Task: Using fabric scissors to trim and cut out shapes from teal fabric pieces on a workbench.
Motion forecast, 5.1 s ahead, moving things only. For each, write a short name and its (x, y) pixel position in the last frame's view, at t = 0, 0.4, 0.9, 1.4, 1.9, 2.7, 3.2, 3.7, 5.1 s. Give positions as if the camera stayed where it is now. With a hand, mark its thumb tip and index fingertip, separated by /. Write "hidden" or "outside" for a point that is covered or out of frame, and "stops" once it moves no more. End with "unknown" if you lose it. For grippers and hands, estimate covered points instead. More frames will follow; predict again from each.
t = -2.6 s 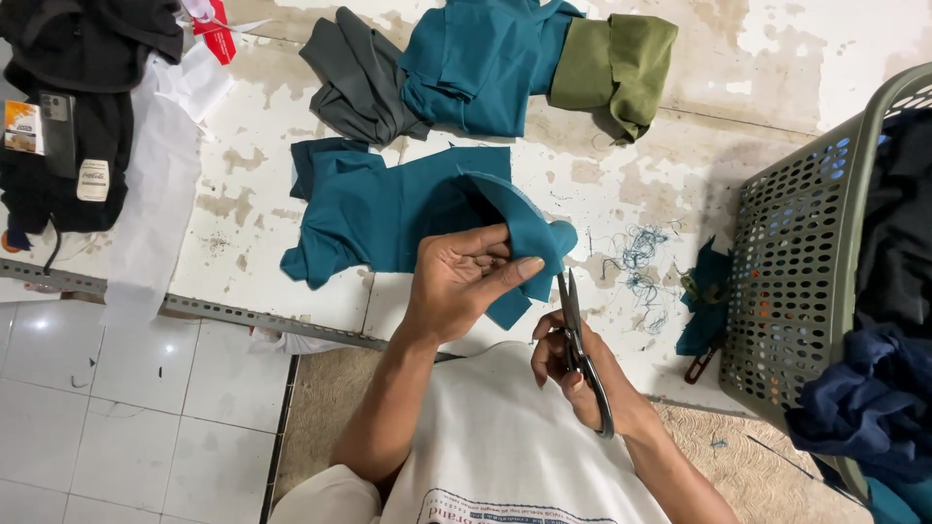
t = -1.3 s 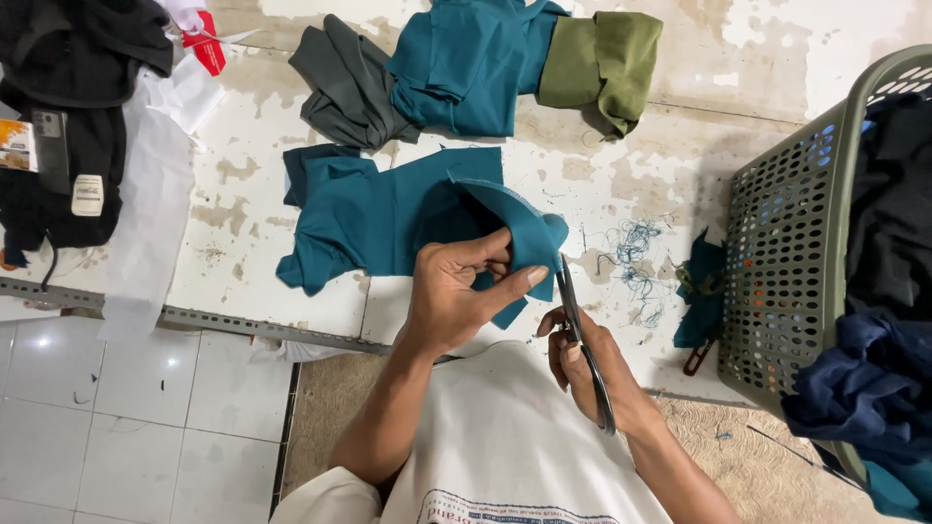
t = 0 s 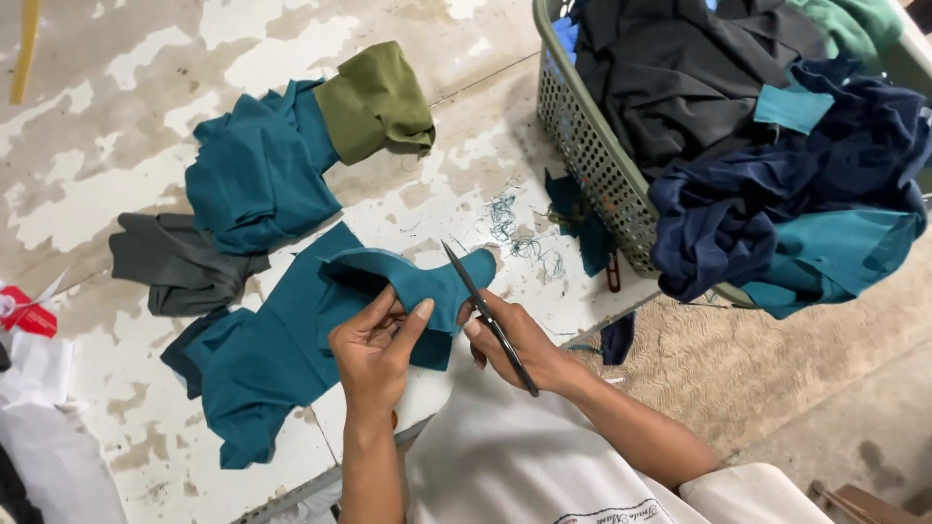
black fabric scissors: (488, 316) (496, 309) (510, 302) (550, 307) (545, 318) (534, 320) (528, 324) (523, 324) (519, 326)
teal fabric piece with stitched edge: (400, 291) (421, 274) (444, 252) (471, 239) (469, 231) (444, 236) (437, 242) (433, 241) (416, 246)
left hand: (433, 306)/(409, 276) (449, 287)/(430, 257) (471, 272)/(451, 238) (492, 267)/(471, 230) (505, 260)/(479, 223) (485, 275)/(463, 240) (479, 282)/(460, 253) (476, 282)/(461, 260) (470, 287)/(462, 268)
right hand: (464, 317)/(458, 326) (474, 311)/(475, 326) (491, 300)/(484, 314) (547, 329)/(510, 304) (542, 331)/(506, 318) (532, 320)/(496, 331) (526, 324)/(488, 337) (518, 330)/(486, 337) (528, 335)/(485, 338)

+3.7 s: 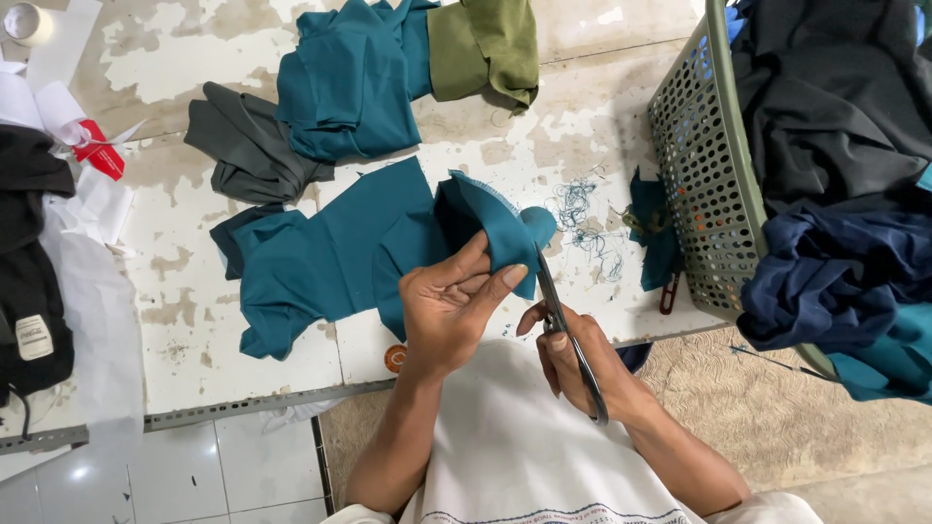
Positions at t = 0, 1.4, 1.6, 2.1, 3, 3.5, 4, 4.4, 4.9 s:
black fabric scissors: (561, 326) (558, 328) (558, 327) (557, 323) (552, 320) (549, 326) (547, 324) (548, 325) (580, 270)
teal fabric piece with stitched edge: (475, 230) (458, 234) (458, 234) (459, 234) (458, 239) (455, 241) (452, 243) (453, 244) (448, 250)
left hand: (517, 278)/(503, 252) (511, 283)/(506, 263) (512, 282)/(505, 262) (512, 283)/(505, 261) (509, 293)/(503, 267) (503, 299)/(495, 271) (502, 302)/(495, 274) (502, 305)/(496, 275) (492, 313)/(487, 281)
right hand: (558, 333)/(519, 333) (571, 342)/(517, 335) (568, 345)/(516, 336) (562, 333)/(516, 332) (543, 336)/(507, 338) (564, 346)/(521, 355) (550, 322)/(522, 350) (543, 327)/(513, 343) (547, 282)/(529, 270)

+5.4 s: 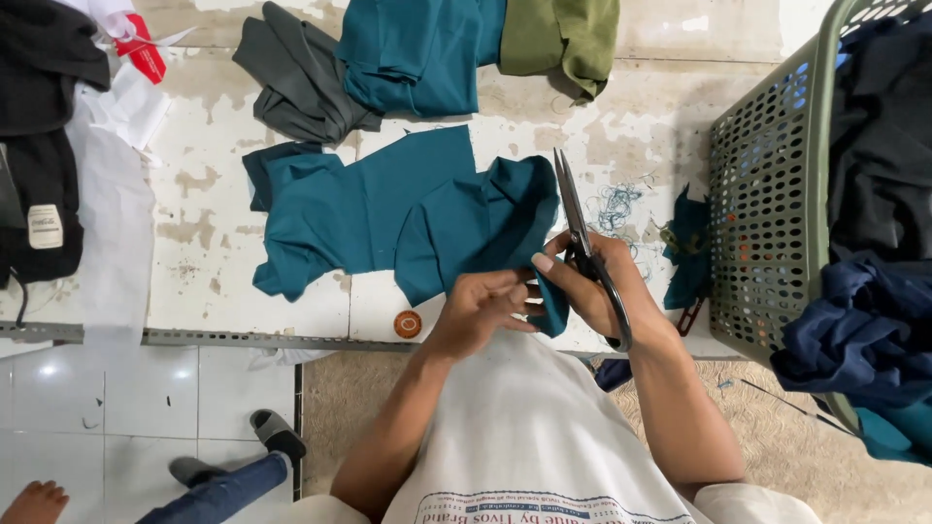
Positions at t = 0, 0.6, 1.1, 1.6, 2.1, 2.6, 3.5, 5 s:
black fabric scissors: (585, 252) (574, 254) (580, 289) (584, 279) (590, 251) (595, 277) (605, 316) (592, 331)
left hand: (528, 288)/(538, 293) (505, 239)/(502, 262) (501, 228)/(490, 261) (465, 228)/(487, 270) (501, 313)/(581, 300) (515, 222)/(542, 239) (552, 272)/(544, 244) (571, 297)/(541, 267)
right hand: (541, 260)/(544, 262) (528, 268)/(529, 268) (534, 297)/(540, 275) (536, 273)/(539, 275) (546, 239)/(545, 242) (549, 266)/(544, 266) (582, 319)/(554, 310) (578, 337)/(569, 367)

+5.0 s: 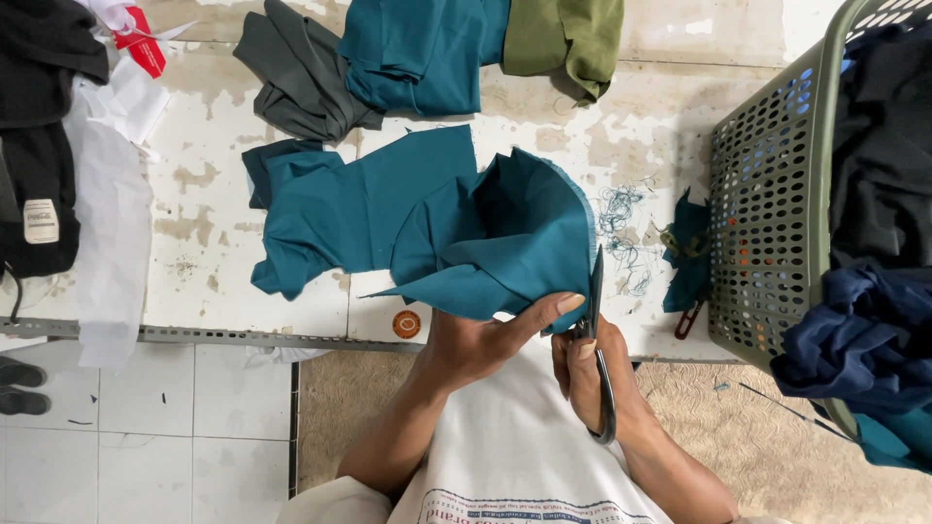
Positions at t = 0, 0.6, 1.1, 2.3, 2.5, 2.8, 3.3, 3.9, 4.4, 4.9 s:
black fabric scissors: (594, 335) (596, 335) (593, 331) (601, 330) (600, 331) (601, 324) (600, 327) (603, 327) (598, 320) (645, 278)
left hand: (573, 301)/(544, 270) (576, 301)/(547, 276) (575, 299)/(554, 268) (578, 315)/(559, 299) (577, 314)/(554, 296) (578, 312)/(549, 295) (580, 310)/(560, 294) (578, 314)/(560, 307) (574, 315)/(549, 293) (559, 306)/(552, 287)
right hand: (580, 341)/(570, 370) (583, 339)/(548, 341) (572, 335)/(549, 342) (593, 334)/(577, 364) (589, 330)/(576, 367) (584, 327)/(566, 359) (593, 338)/(572, 368) (599, 330)/(581, 360) (585, 321)/(570, 366) (614, 281)/(591, 256)

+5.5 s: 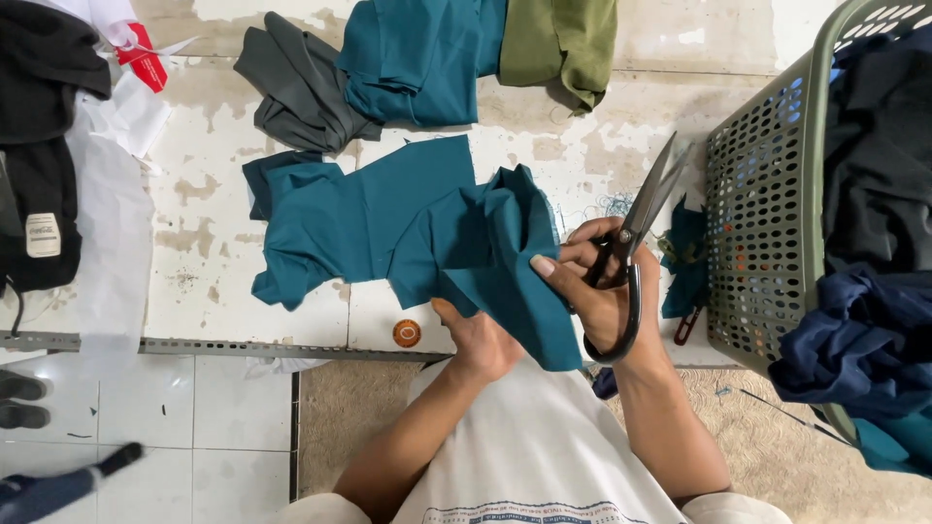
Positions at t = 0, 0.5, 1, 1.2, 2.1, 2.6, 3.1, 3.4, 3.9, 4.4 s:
black fabric scissors: (628, 245) (641, 277) (650, 294) (639, 305) (651, 307) (656, 312) (582, 340) stops
teal fabric piece with stitched edge: (495, 259) (485, 249) (473, 242) (468, 239) (472, 239) (473, 240) (465, 230) stops
left hand: (449, 309)/(520, 267) (510, 269)/(522, 244) (547, 282)/(526, 267) (547, 280)/(528, 269) (548, 284)/(527, 275) (552, 291)/(537, 287) (540, 286)/(508, 288) (548, 285)/(501, 301) (549, 287)/(504, 293) (549, 284)/(497, 302)
right hand: (543, 257)/(570, 239) (565, 294)/(586, 275) (564, 308)/(590, 284) (559, 320)/(579, 300) (559, 320)/(598, 291) (564, 321)/(604, 289) (571, 383)/(544, 293) (567, 383)/(537, 289) (573, 356)/(529, 338) (568, 346)/(537, 351)

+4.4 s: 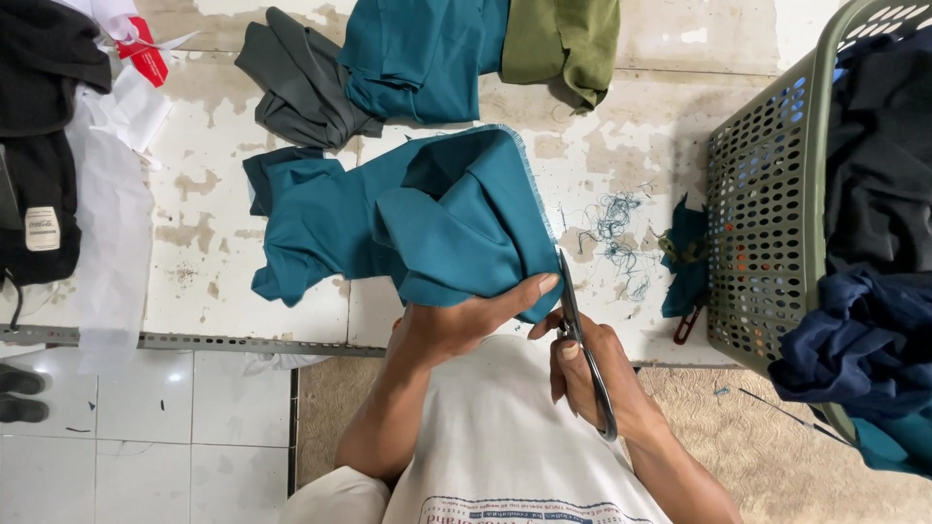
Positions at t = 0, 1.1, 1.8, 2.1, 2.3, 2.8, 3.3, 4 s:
teal fabric piece with stitched edge: (467, 227) (474, 233) (479, 236) (480, 238) (480, 239) (480, 239) (487, 244) (490, 247)
left hand: (549, 280)/(497, 298) (550, 291)/(496, 311) (554, 298)/(492, 315) (555, 301)/(488, 323) (555, 300)/(487, 322) (556, 302)/(489, 322) (559, 313)/(498, 332) (561, 316)/(496, 334)
right hand: (567, 342)/(536, 347) (589, 386)/(535, 320) (579, 359)/(548, 352) (578, 353)/(549, 357) (573, 353)/(542, 352) (576, 355)/(539, 350) (586, 370)/(544, 349) (583, 349)/(559, 362)

